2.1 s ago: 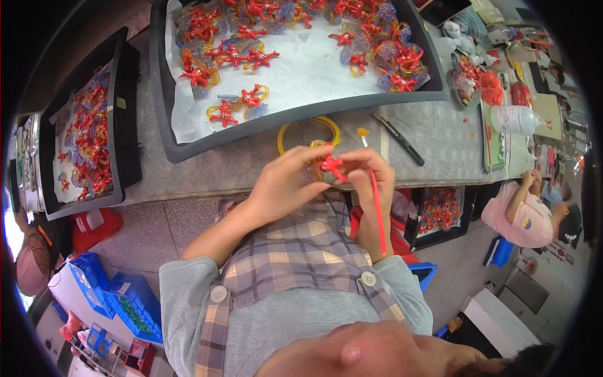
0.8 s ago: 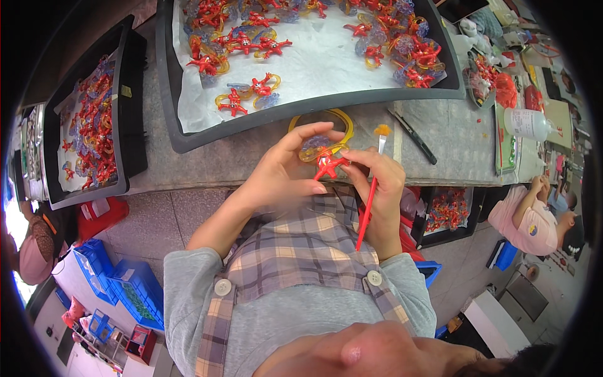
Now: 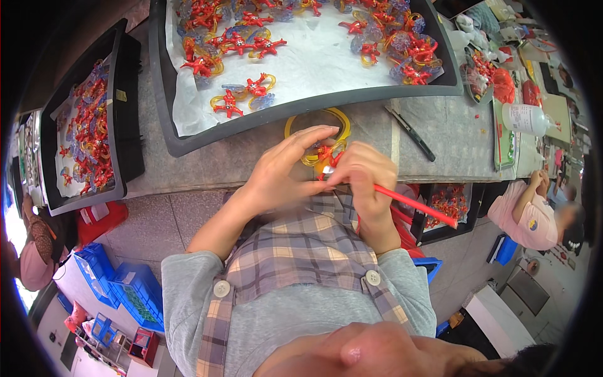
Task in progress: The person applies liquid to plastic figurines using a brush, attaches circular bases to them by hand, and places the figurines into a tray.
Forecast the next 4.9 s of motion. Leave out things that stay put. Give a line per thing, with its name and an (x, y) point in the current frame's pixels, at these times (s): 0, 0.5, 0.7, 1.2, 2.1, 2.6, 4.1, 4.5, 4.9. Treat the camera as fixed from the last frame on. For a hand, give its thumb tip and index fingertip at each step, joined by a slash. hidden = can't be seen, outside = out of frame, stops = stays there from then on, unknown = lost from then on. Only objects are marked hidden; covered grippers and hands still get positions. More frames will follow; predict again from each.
red-handled brush: (388, 193) (380, 174) (383, 177) (375, 183) (399, 195) (366, 190) (374, 190) (372, 191) (415, 168)
left hand: (328, 184)/(333, 128) (330, 187)/(337, 125) (325, 184)/(325, 115) (319, 178)/(331, 138) (321, 179)/(311, 107) (325, 186)/(317, 109) (327, 186)/(332, 117) (325, 185)/(332, 117) (326, 184)/(322, 115)
right hand: (352, 161)/(341, 174) (350, 148)/(349, 138) (345, 166)/(351, 154) (340, 168)/(346, 156) (353, 179)/(347, 171) (339, 169)/(341, 159) (336, 172)/(354, 164) (334, 173)/(352, 165) (404, 132)/(407, 125)

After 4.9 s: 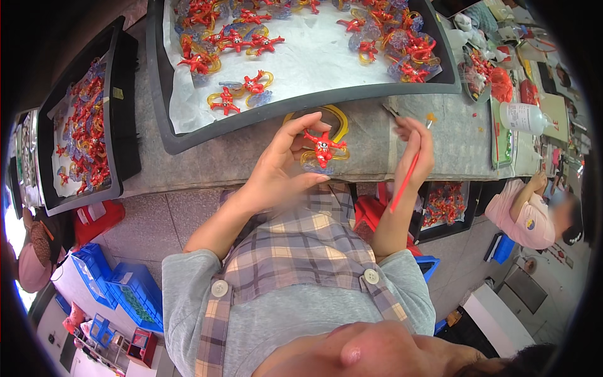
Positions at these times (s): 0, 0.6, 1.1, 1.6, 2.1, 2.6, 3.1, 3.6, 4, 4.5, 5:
red-handled brush: (412, 166) (414, 158) (363, 185) (359, 182) (359, 182) (358, 182) (362, 179) (362, 182) stops
black pen-shaped craft knife: (407, 130) (410, 135) (351, 158) hidden hidden hidden (380, 161) (378, 163) (377, 163) hidden hidden
left hand: (322, 182)/(319, 112) (320, 178)/(318, 106) (325, 171)/(319, 119) (327, 170)/(318, 113) (332, 172)/(319, 114) (330, 170)/(317, 115) (327, 175)/(313, 112) (328, 176)/(319, 113) stops
right hand: (400, 130)/(404, 123) (395, 132)/(408, 127) (337, 159)/(341, 124) (334, 154)/(341, 114) unknown

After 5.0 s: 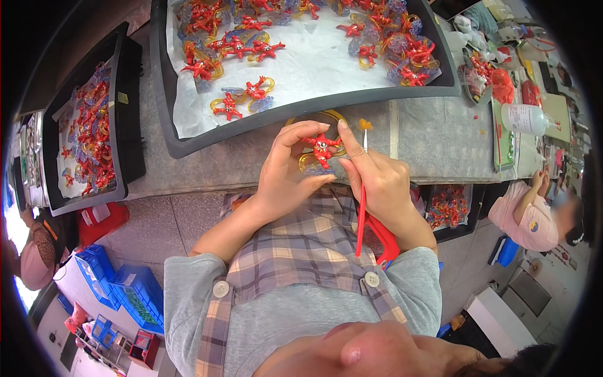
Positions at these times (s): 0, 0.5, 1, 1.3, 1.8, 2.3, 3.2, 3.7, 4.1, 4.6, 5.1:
left hand: (333, 180)/(318, 127) (332, 181)/(318, 127) (332, 177)/(317, 125) (333, 177)/(318, 124) (331, 180)/(318, 127) (333, 182)/(316, 133) (325, 167)/(317, 142) (318, 162)/(322, 143) (323, 166)/(327, 147) (331, 172)/(322, 130) (333, 179)/(332, 125)
right hand: (344, 161)/(341, 123) (343, 162)/(340, 124) (344, 160)/(339, 123) (343, 160)/(340, 121) (341, 164)/(338, 127) (342, 163)/(339, 126) (340, 163)/(346, 124) (339, 161)/(347, 122) (341, 165)/(348, 127) (345, 162)/(354, 123) (354, 162)/(352, 123)

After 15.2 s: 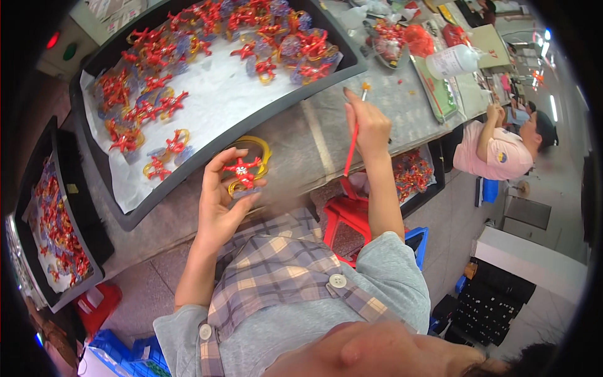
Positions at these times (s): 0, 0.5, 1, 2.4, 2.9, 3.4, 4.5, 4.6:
red figurine with yellow loops and blue base: (243, 174) (247, 175) (254, 171) (256, 174) (256, 173) (245, 187) (239, 144) (244, 129)
red-handled brush: (355, 134) (414, 42) (398, 33) (332, 180) (335, 185) (345, 145) (272, 184) (270, 177)
left hand: (257, 195)/(235, 148) (264, 196)/(242, 146) (269, 193)/(251, 145) (271, 191)/(251, 144) (271, 194)/(249, 145) (257, 213)/(224, 157) (244, 170)/(258, 146) (244, 158)/(260, 143)
right hand: (349, 104)/(347, 88) (393, 25)/(385, 35) (381, 21)/(380, 32) (278, 170)/(298, 176) (297, 169)/(311, 179) (322, 120)/(299, 118) (265, 185)/(256, 182) (261, 183)/(254, 179)

